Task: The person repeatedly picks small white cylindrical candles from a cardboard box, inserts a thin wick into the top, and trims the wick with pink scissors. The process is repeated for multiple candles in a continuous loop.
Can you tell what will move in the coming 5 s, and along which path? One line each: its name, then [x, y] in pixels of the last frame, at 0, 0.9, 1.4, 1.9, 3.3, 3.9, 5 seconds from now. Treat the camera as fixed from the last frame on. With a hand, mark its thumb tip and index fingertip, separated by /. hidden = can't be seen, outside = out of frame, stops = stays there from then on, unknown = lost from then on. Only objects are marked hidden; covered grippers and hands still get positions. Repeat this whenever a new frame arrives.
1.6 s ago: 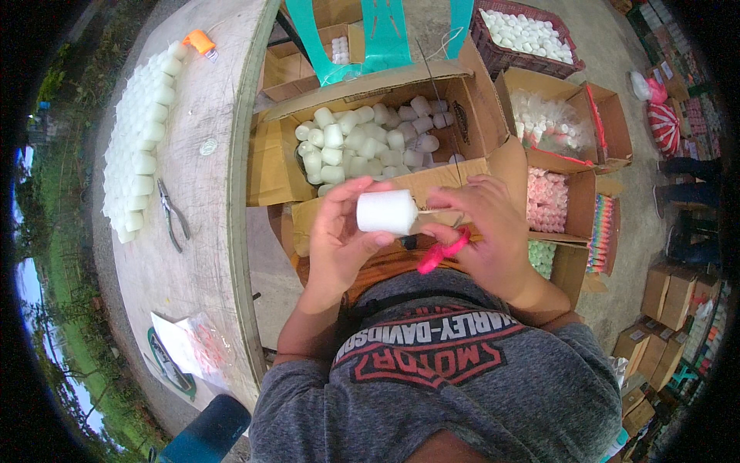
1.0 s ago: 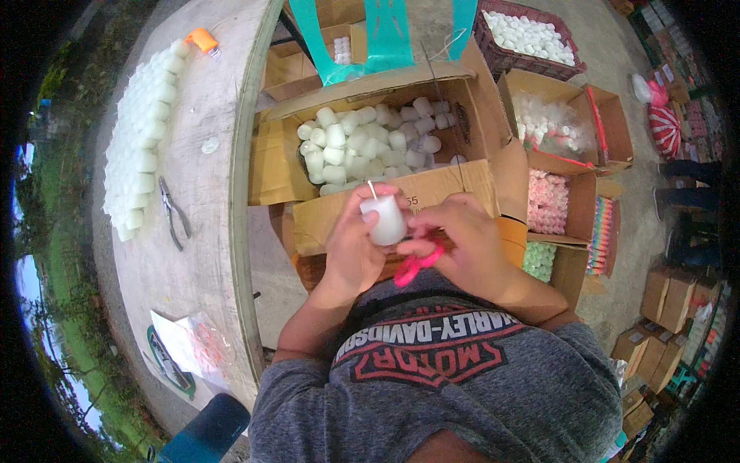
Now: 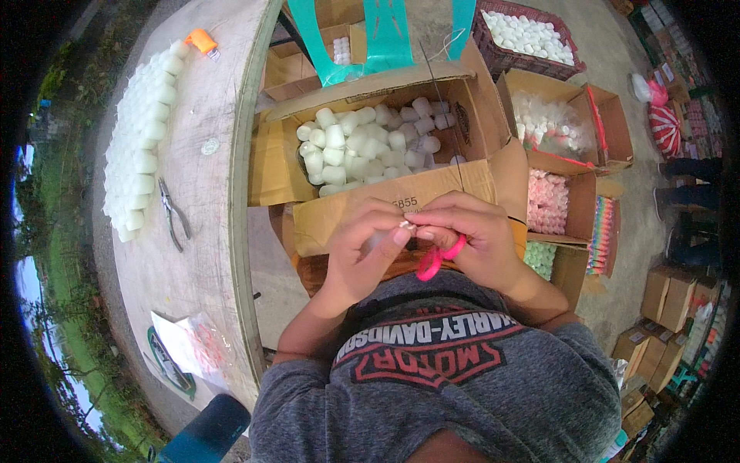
pink-handled scissors: [441, 255] [454, 278] [440, 261] [450, 275] [437, 274] [447, 248] [441, 278]
small white candle: [377, 243] [379, 256] [382, 241] [377, 255] [352, 222] [348, 222] [363, 240]
thin white wick string: [407, 225] [422, 242] [420, 226] [414, 240] [382, 141] [372, 133] [406, 170]
left hand: [409, 236]/[408, 233] [412, 245]/[408, 237] [409, 235]/[411, 226] [394, 235]/[400, 233] [343, 216]/[365, 180] [356, 214]/[359, 179] [357, 232]/[389, 199]
right hand: [423, 239]/[422, 227] [429, 253]/[436, 238] [433, 230]/[441, 219] [427, 247]/[432, 232] [430, 314]/[422, 199] [439, 265]/[432, 169] [467, 342]/[432, 248]

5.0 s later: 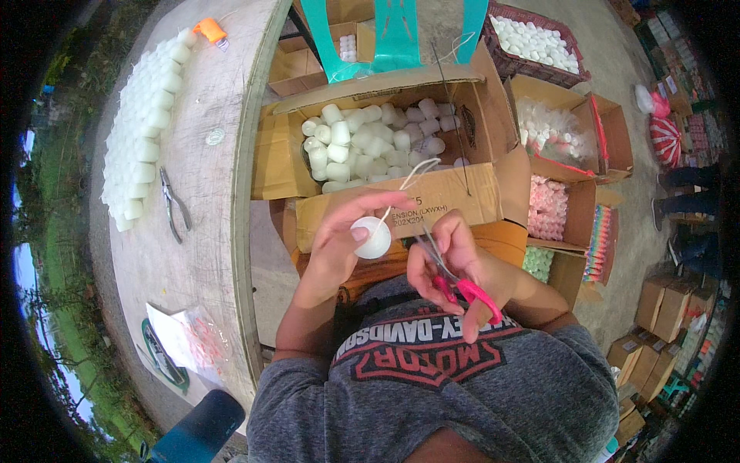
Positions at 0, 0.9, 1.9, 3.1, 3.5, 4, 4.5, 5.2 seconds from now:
pink-handled scissors: [449, 278] [428, 276] [495, 249] [490, 246] [496, 232] [458, 239] [455, 258] [460, 252]
small white candle: [370, 237] [382, 258] [386, 139] hidden hidden hidden hidden hidden
small white candle: hidden hidden hidden [450, 131] [415, 118] [403, 181] [404, 198] [394, 198]
thin white wick string: [416, 169] [444, 185] [454, 214] [475, 188] [471, 168] [436, 198] [436, 211] [442, 208]
left hand: [365, 229]/[397, 198] [391, 262]/[419, 230] [395, 151]/[395, 144] [443, 114]/[447, 127] [401, 109]/[412, 115] [370, 177]/[401, 168] [392, 213]/[384, 186] [395, 219]/[372, 172]
right hand: [473, 342]/[439, 247] [418, 312]/[420, 254] [476, 231]/[466, 203] [485, 231]/[485, 220] [486, 222]/[482, 186] [446, 214]/[455, 192] [444, 222]/[450, 207] [445, 223]/[455, 200]

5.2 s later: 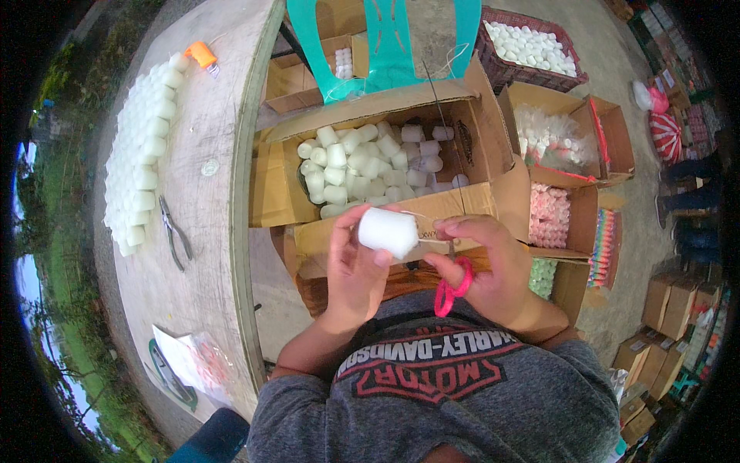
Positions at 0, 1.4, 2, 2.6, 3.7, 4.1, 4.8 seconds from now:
pink-handled scissors: [453, 285] [443, 296] [442, 292] [440, 329] [448, 302] [450, 299] [462, 252]
small white candle: [387, 231] [399, 277] [382, 270] [383, 284] [373, 268] [368, 278] [386, 274]
thin white wick string: [435, 241] [419, 249] [409, 262] [416, 302] [421, 261] [414, 266] [422, 244]
left hand: [388, 254]/[365, 204] [404, 261]/[411, 258] [410, 269]/[409, 262] [409, 307]/[406, 297] [401, 268]/[397, 259] [395, 267]/[390, 261] [400, 275]/[406, 269]
right hand: [438, 255]/[448, 234] [439, 272]/[433, 260] [424, 273]/[421, 258] [424, 310]/[421, 304] [428, 272]/[433, 255] [428, 278]/[435, 264] [450, 238]/[444, 215]

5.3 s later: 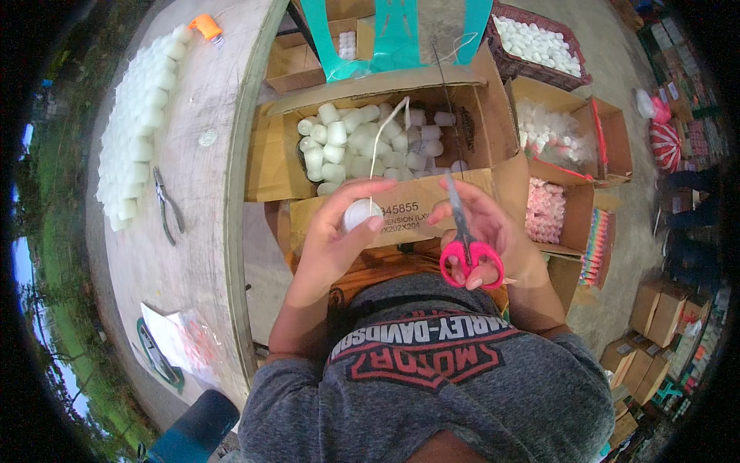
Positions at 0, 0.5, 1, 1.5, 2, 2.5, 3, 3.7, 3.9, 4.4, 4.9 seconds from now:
pink-handled scissors: [465, 241] [441, 287] [429, 282] [426, 267] [455, 266] [493, 242] [491, 249] [456, 235] [455, 237] [445, 251] [458, 241]
small white candle: [363, 216] [361, 250] [374, 260] [371, 245] [400, 251] hidden hidden hidden hidden hidden hidden
small white candle: hidden hidden hidden hidden hidden hidden [437, 142] [405, 192] [409, 199] [405, 198] [392, 192]
thin white wick string: [387, 122] [432, 142] [446, 163] [428, 148] [464, 218] [489, 186] [474, 190] [448, 197] [439, 205] stops
left hand: [377, 221]/[388, 191] [363, 257]/[396, 221] [383, 269]/[417, 238] [375, 249]/[404, 219] [412, 259]/[418, 250] [422, 166]/[431, 151] [438, 154]/[436, 135] [388, 200]/[403, 172] [396, 216]/[404, 175] [416, 222]/[404, 175] [402, 214]/[389, 169]
right hand: [465, 292]/[442, 182] [457, 328]/[426, 237] [439, 324]/[433, 248] [426, 293]/[429, 233] [440, 248]/[438, 223] [486, 231]/[480, 217] [481, 233]/[483, 221] [446, 216]/[450, 176] [451, 218]/[455, 203] [448, 218]/[453, 194] [455, 215]/[462, 197]

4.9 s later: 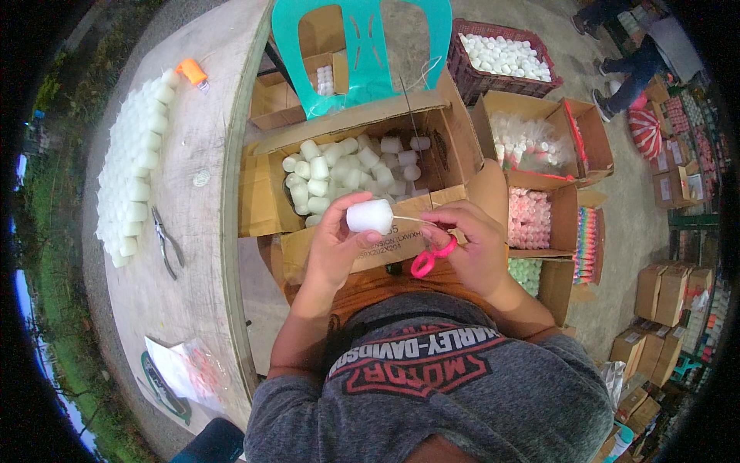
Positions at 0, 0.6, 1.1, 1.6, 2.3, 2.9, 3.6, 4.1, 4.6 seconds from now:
pink-handled scissors: [434, 255] [430, 254] [403, 273] [423, 252] [422, 266] [412, 287] [421, 273] [423, 278] [407, 299]
small white candle: [370, 216] [375, 221] [369, 230] [379, 250] [367, 243] [374, 262] [370, 252] [369, 257] [336, 211]
thin white wick string: [412, 219] [411, 221] [386, 245] [402, 229] [392, 231] [356, 299] [406, 240] [400, 246] [376, 279]
left hand: [381, 235]/[366, 196] [391, 240]/[368, 193] [356, 211]/[378, 206] [383, 235]/[391, 246] [392, 240]/[391, 241] [394, 252]/[392, 253] [397, 245]/[396, 239] [388, 247]/[388, 238] [347, 207]/[317, 176]
right hand: [428, 231]/[432, 214] [427, 231]/[428, 219] [396, 252]/[396, 229] [417, 232]/[419, 222] [407, 248]/[407, 234] [407, 266]/[411, 257] [416, 242]/[423, 236] [408, 254]/[417, 244] [385, 284]/[386, 290]

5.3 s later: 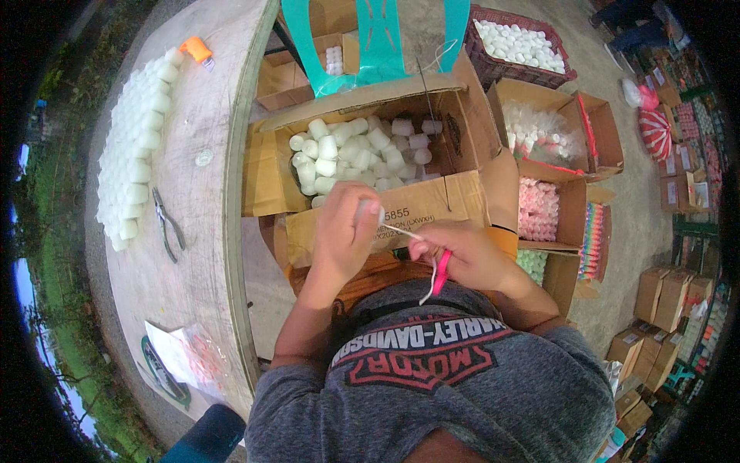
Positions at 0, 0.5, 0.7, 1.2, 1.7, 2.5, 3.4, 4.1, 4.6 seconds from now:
pink-handled scissors: [441, 270] [472, 229] [479, 207] [433, 269] [423, 264] [452, 250] [475, 247] [437, 250] [434, 266]
small white candle: [370, 215] [338, 213] [326, 203] [363, 223] [383, 240] [400, 212] hidden hidden hidden
small white candle: hidden hidden hidden hidden hidden hidden hidden [378, 208] [387, 225]
thin white wick string: [410, 235] [377, 175] [341, 118] [409, 173] [453, 216] hidden hidden [408, 210] [416, 227]
left hand: [376, 208]/[374, 199] [327, 190]/[333, 173] [304, 180]/[317, 167] [353, 213]/[376, 194] [389, 242]/[410, 220] [416, 220]/[427, 213] [421, 133]/[416, 124] [361, 219]/[372, 185] [382, 243]/[383, 196]
right hand: [428, 252]/[414, 249] [467, 221]/[468, 184] [480, 223]/[473, 170] [440, 306]/[417, 259] [421, 298]/[407, 253] [442, 228]/[436, 208] [466, 228]/[476, 218] [422, 220]/[423, 202] [426, 230]/[432, 224]

